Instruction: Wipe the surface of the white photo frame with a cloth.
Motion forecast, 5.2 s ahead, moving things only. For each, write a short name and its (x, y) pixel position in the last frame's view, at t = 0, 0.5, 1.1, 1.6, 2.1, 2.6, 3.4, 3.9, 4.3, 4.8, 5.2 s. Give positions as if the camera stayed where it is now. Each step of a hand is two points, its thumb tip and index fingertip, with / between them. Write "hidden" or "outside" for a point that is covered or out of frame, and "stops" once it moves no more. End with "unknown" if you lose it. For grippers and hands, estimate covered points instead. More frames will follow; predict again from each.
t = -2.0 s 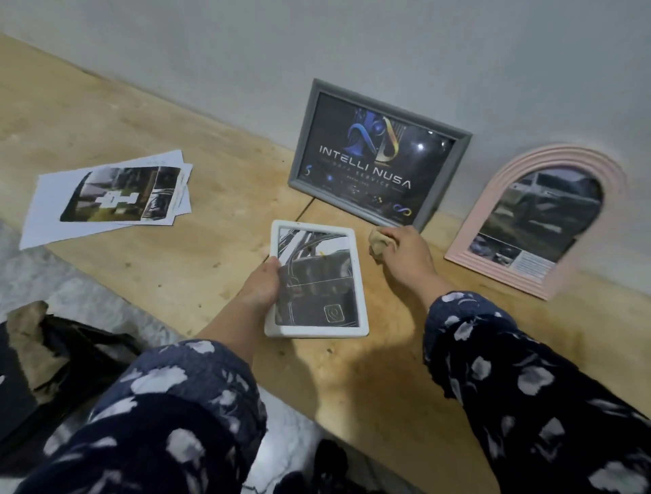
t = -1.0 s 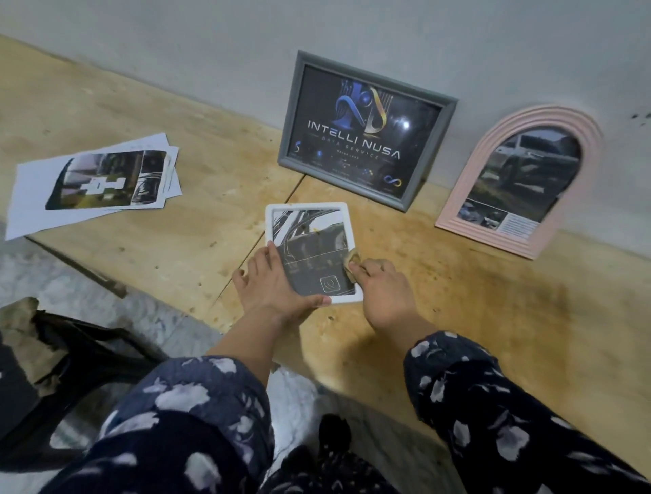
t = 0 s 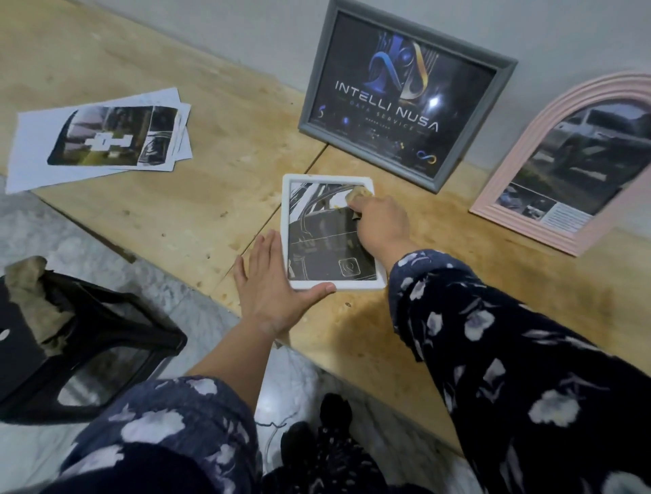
small tan cloth: (357, 197) (365, 276) (335, 198) (342, 274) (332, 187) (332, 266) (307, 248) (313, 198) (283, 211) (286, 267) (316, 250)
left hand: (334, 281)/(273, 228) (335, 283)/(273, 228) (334, 281)/(275, 228) (335, 283)/(273, 229) (335, 284)/(274, 228) (335, 283)/(273, 228) (334, 282)/(274, 228) (334, 281)/(273, 227) (335, 284)/(266, 238) (309, 273)/(258, 230) (287, 233)/(286, 217)
right hand: (370, 215)/(349, 200) (380, 275)/(358, 274) (352, 219)/(331, 193) (354, 268)/(334, 266) (333, 214)/(320, 189) (347, 275)/(316, 266) (325, 263)/(296, 240) (306, 168)/(295, 168) (301, 214)/(282, 218) (299, 271)/(271, 263) (299, 273)/(271, 266)

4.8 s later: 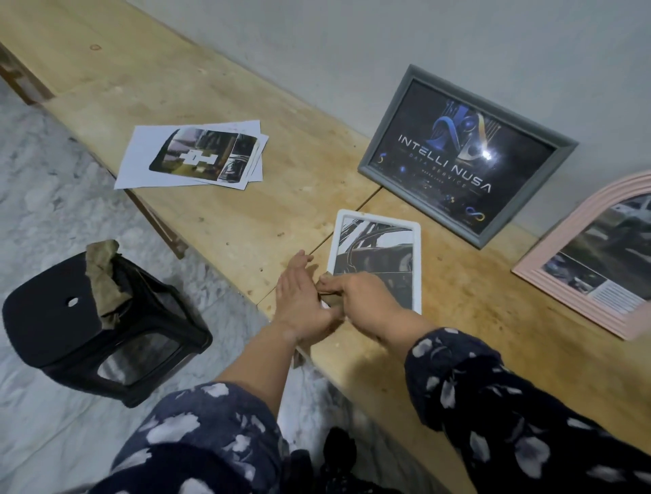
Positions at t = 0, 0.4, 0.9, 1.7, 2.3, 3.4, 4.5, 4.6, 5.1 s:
white photo frame: (374, 267) (374, 268) (377, 272) (375, 298) (370, 299) (371, 262) (269, 102) (293, 105) (473, 139)
small tan cloth: (329, 293) (359, 283) (388, 302) (444, 305) (426, 251) (428, 251) (313, 178) (313, 178) hidden
left hand: (350, 303)/(309, 255) (334, 262)/(335, 248) (333, 266)/(336, 256) (337, 271)/(335, 254) (337, 253)/(336, 252) (329, 233)/(335, 233) (223, 75)/(230, 70) (246, 74)/(254, 70) (441, 90)/(446, 96)
right hand: (339, 299)/(316, 287) (340, 301)/(315, 289) (381, 333)/(349, 322) (466, 297)/(439, 285) (393, 241)/(365, 227) (428, 252)/(430, 224) (333, 114)/(327, 121) (341, 99)/(328, 111) (546, 140)/(527, 140)

